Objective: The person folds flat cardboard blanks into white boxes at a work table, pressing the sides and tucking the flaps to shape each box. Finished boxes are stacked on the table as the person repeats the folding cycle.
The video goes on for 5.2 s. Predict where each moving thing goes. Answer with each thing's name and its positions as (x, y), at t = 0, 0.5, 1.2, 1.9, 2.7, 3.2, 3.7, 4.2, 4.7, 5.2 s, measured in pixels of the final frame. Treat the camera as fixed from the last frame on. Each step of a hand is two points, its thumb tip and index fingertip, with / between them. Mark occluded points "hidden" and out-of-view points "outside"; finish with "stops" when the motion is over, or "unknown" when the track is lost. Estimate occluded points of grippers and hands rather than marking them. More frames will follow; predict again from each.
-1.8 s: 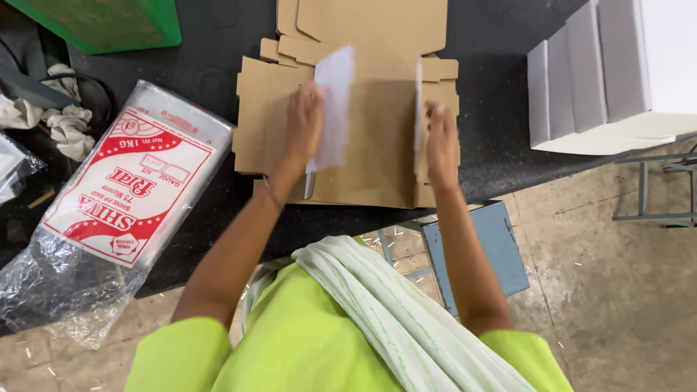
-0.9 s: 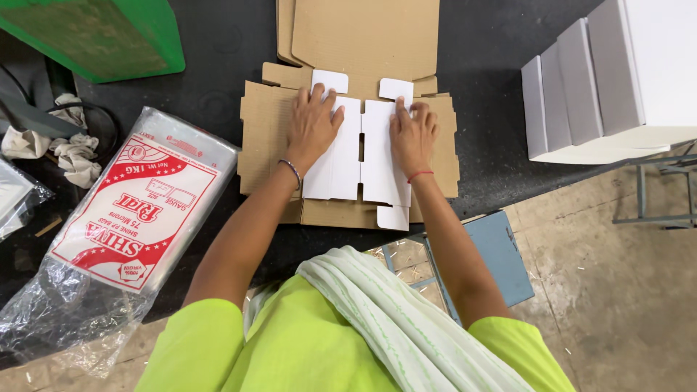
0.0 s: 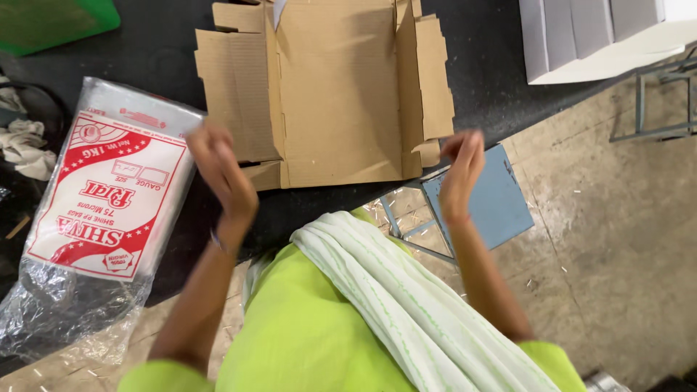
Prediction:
white and brown cardboard folding box: (338, 93) (337, 93) (338, 78) (336, 81) (341, 92) (349, 70) (376, 61) (338, 98) (337, 99) (336, 81)
left hand: (230, 137)/(233, 127) (308, 181)/(308, 153) outside outside (301, 58)/(268, 30) (305, 87)/(272, 69) (362, 123)/(342, 102) (279, 55)/(294, 35) (304, 153)/(300, 143) (363, 168)/(347, 155)
right hand: (470, 132)/(445, 142) (358, 199)/(357, 181) (361, 150)/(351, 144) (363, 151)/(352, 146) (343, 167)/(343, 160) (340, 145)/(340, 125) (366, 128)/(374, 122) (356, 156)/(346, 132) (425, 138)/(416, 123) (425, 130)/(401, 118)

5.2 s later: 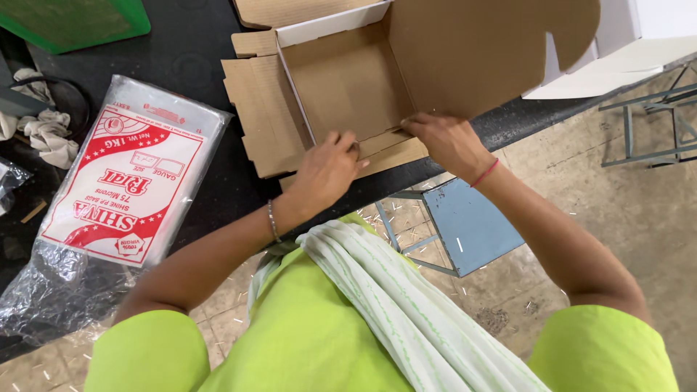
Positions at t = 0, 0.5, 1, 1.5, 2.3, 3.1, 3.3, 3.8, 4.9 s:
white and brown cardboard folding box: (348, 83) (348, 75) (351, 80) (354, 83) (342, 104) (342, 104) (342, 104) (342, 104) (358, 96)
white square panel in clear plastic wrap: outside outside outside outside outside outside outside (388, 67) (351, 104)
left hand: (369, 168)/(354, 157) (353, 126)/(344, 113) (367, 143)/(356, 135) (389, 135)/(383, 134) outside outside outside unknown
right hand: (427, 135)/(406, 123) (406, 113)/(396, 93) (385, 145)/(383, 118) (388, 134)/(392, 116) (259, 130)/(249, 123) outside (55, 208)/(58, 176) (444, 17)/(454, 4) outside

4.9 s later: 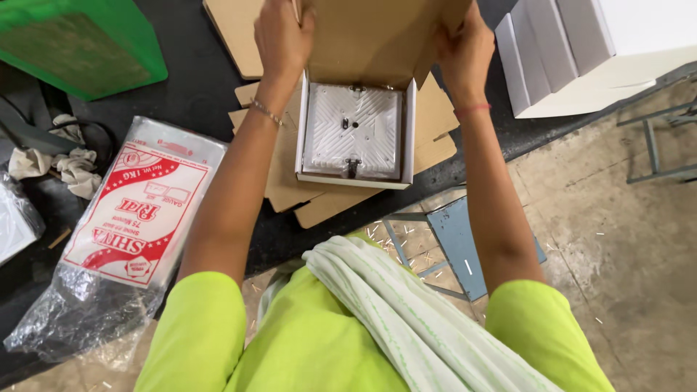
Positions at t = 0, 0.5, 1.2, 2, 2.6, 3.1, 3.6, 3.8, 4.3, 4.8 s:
white and brown cardboard folding box: (357, 122) (357, 129) (352, 112) (361, 48) (353, 48) (360, 54) (374, 64) (362, 109) (407, 104) (688, 25)
flat brown cardboard blank: (340, 133) (340, 133) (340, 133) (340, 133) (340, 133) (340, 133) (340, 133) (340, 133) (340, 133) (332, 107)
left hand: (318, 3)/outside (299, 156)/(306, 139) (298, 131)/(279, 75) outside (302, 15)/(289, 14) (407, 11)/outside (401, 42)/(375, 20) (395, 120)/(383, 51) (261, 172)/(231, 148) (284, 188)/(254, 172)
right hand: (439, 22)/(451, 4) (429, 164)/(413, 138) (434, 140)/(447, 94) (459, 3)/outside (442, 45)/(450, 35) (436, 65)/(462, 59) (419, 193)/(421, 169) (413, 163)/(392, 145) (452, 147)/(444, 147) outside

